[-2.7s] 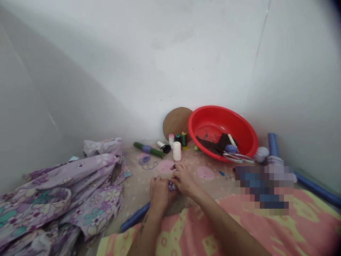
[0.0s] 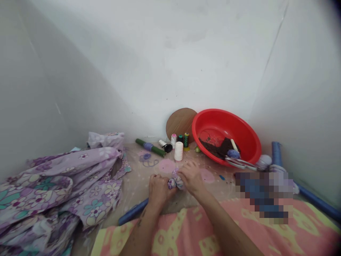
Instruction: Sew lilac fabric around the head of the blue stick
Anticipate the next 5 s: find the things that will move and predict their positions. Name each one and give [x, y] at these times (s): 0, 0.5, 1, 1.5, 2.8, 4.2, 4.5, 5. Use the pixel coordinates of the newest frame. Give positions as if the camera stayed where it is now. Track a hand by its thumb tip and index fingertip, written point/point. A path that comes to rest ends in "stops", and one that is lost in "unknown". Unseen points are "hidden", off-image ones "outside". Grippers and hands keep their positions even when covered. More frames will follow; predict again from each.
sewing needle with white thread: [177, 172] [198, 159] [199, 159] [200, 159] [222, 156] [175, 185] stops
left hand: [177, 187]/[169, 185] [177, 186]/[170, 186] [174, 186]/[170, 185] [178, 188]/[172, 184] [173, 184]/[169, 182] [171, 181]/[171, 178] stops
right hand: [180, 171]/[180, 173] [200, 162]/[197, 161] [176, 176]/[176, 180] [201, 160]/[199, 162] [221, 158]/[221, 154] [179, 188]/[173, 184] [179, 188]/[172, 183] [179, 189]/[173, 186]

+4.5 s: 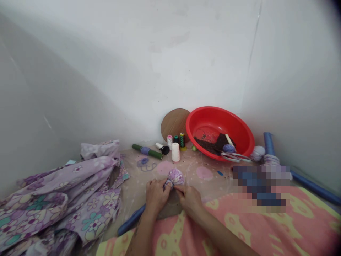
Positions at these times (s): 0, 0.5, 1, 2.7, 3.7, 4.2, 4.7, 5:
sewing needle with white thread: [174, 187] [174, 187] [174, 187] [180, 189] hidden hidden hidden [178, 162]
right hand: [179, 190]/[171, 186] [179, 190]/[172, 189] [178, 189]/[175, 192] [182, 192]/[180, 196] [176, 180]/[173, 179] [172, 182]/[170, 179] [171, 179]/[170, 178] [179, 161]/[178, 165]

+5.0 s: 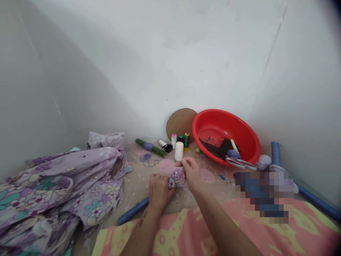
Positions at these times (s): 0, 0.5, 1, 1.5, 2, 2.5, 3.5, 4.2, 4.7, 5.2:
sewing needle with white thread: [183, 161] [225, 145] [215, 151] [208, 155] [201, 158] [196, 161] [178, 174] [212, 157] [222, 157] [176, 178]
right hand: [184, 160]/[182, 164] [227, 145]/[222, 143] [176, 178]/[174, 180] [209, 156]/[207, 156] [177, 176]/[174, 175] [195, 162]/[194, 164] [179, 173]/[178, 176] [213, 158]/[212, 161] [220, 159]/[220, 154] [178, 179]/[173, 180]

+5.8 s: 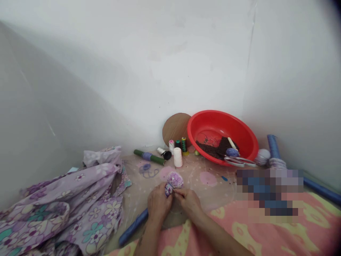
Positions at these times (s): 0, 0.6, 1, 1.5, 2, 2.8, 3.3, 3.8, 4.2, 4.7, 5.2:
sewing needle with white thread: [174, 191] [174, 191] [174, 191] [175, 191] [175, 191] hidden hidden hidden [178, 197] hidden hidden
right hand: [177, 194]/[170, 194] [178, 195]/[170, 193] [178, 195]/[171, 195] [179, 194]/[174, 198] [177, 192]/[174, 195] [179, 192]/[177, 190] [181, 191]/[178, 186] unknown

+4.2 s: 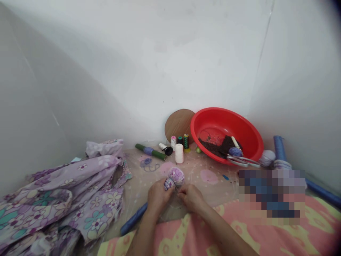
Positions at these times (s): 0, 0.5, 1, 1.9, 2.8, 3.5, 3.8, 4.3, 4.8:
sewing needle with white thread: [177, 192] hidden hidden [176, 170] [185, 172] [176, 181] [176, 180] [209, 158] [176, 179]
right hand: [181, 194]/[179, 199] [182, 199]/[178, 203] [183, 182]/[178, 177] [179, 171]/[176, 173] [188, 173]/[185, 172] [179, 183]/[177, 185] [178, 180]/[177, 184] [211, 160]/[209, 158] [180, 181]/[174, 180]

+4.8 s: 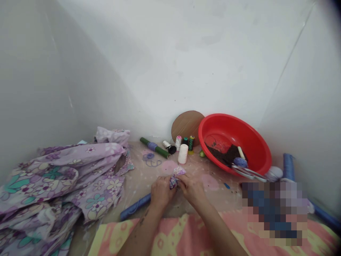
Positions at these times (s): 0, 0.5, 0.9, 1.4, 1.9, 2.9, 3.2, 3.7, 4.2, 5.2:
sewing needle with white thread: [177, 178] [187, 169] [190, 169] [184, 184] [181, 189] [182, 193] [183, 195] [187, 186] [190, 183] [192, 181]
left hand: [174, 185]/[172, 179] [175, 186]/[172, 180] [176, 186]/[172, 178] [171, 178]/[172, 179] [169, 178]/[169, 180] [171, 181]/[172, 174] [173, 181]/[176, 178] [172, 179]/[176, 177] [179, 183]/[177, 182] [176, 182]/[176, 186]
right hand: [181, 181]/[176, 178] [189, 171]/[186, 170] [193, 171]/[189, 170] [185, 185]/[181, 187] [182, 193]/[181, 198] [183, 194]/[183, 196] [183, 197]/[182, 199] [188, 188]/[189, 191] [191, 184]/[193, 188] [194, 180]/[197, 184]

